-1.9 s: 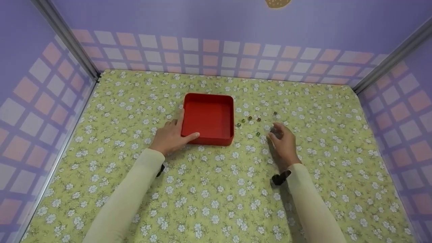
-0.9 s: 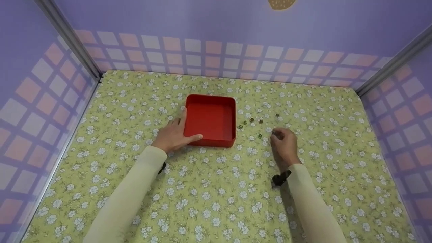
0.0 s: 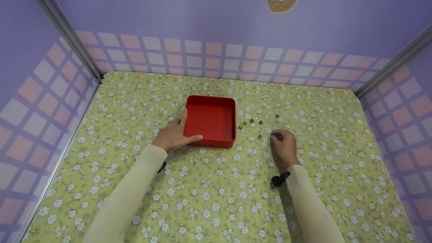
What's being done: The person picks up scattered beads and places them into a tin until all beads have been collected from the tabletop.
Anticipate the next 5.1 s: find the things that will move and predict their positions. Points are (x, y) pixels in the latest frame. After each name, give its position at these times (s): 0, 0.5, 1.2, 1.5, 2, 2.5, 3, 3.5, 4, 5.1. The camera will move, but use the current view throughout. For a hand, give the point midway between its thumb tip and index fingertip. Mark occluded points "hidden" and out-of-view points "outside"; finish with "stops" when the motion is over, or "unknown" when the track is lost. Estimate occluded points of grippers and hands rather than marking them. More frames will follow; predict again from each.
blue glass bead: (272, 134) (273, 134) (272, 132) (270, 129) (268, 127) (263, 126) (262, 125) (259, 124) (257, 124) (248, 123)
right hand: (269, 132) (270, 131) (268, 129) (267, 126) (265, 124) (259, 123) (258, 122) (255, 121) (253, 120) (244, 120)

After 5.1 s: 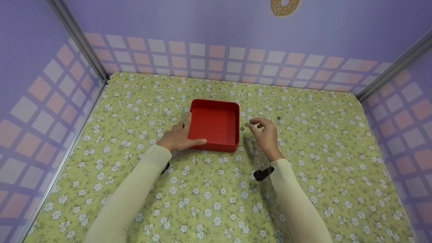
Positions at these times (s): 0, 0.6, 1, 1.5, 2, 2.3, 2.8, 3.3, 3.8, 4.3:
blue glass bead: (250, 124) (246, 123) (243, 123) (239, 123) (239, 122) (238, 123) (237, 122) (236, 122) (234, 121) (231, 120)
right hand: (247, 121) (242, 120) (240, 120) (237, 119) (236, 119) (236, 120) (236, 120) (233, 119) (231, 119) (229, 117)

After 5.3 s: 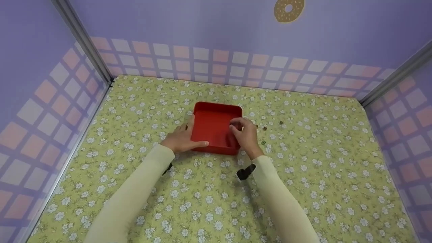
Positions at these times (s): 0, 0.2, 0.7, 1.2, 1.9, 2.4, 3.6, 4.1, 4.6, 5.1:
right hand: (228, 121) (229, 121) (233, 119) (236, 119) (249, 119) (256, 121) (260, 121) (262, 124) (262, 126) (262, 127)

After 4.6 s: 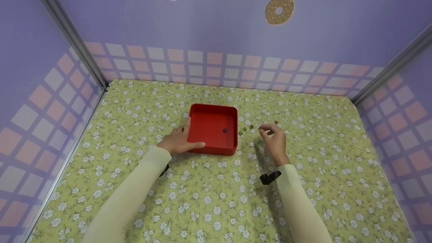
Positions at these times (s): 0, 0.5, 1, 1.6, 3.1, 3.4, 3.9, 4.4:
right hand: (257, 126) (257, 127) (258, 130) (258, 132) (256, 138) stops

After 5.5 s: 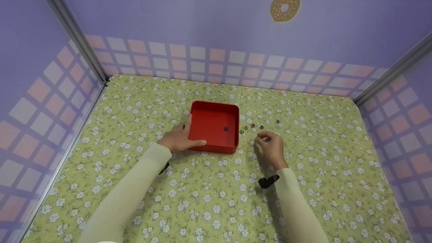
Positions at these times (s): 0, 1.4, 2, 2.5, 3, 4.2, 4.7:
green glass bead: (257, 137) (254, 135) (252, 134) (249, 133) (247, 132) (241, 131) (238, 132)
right hand: (253, 135) (251, 132) (249, 131) (246, 130) (245, 129) (238, 129) (235, 129)

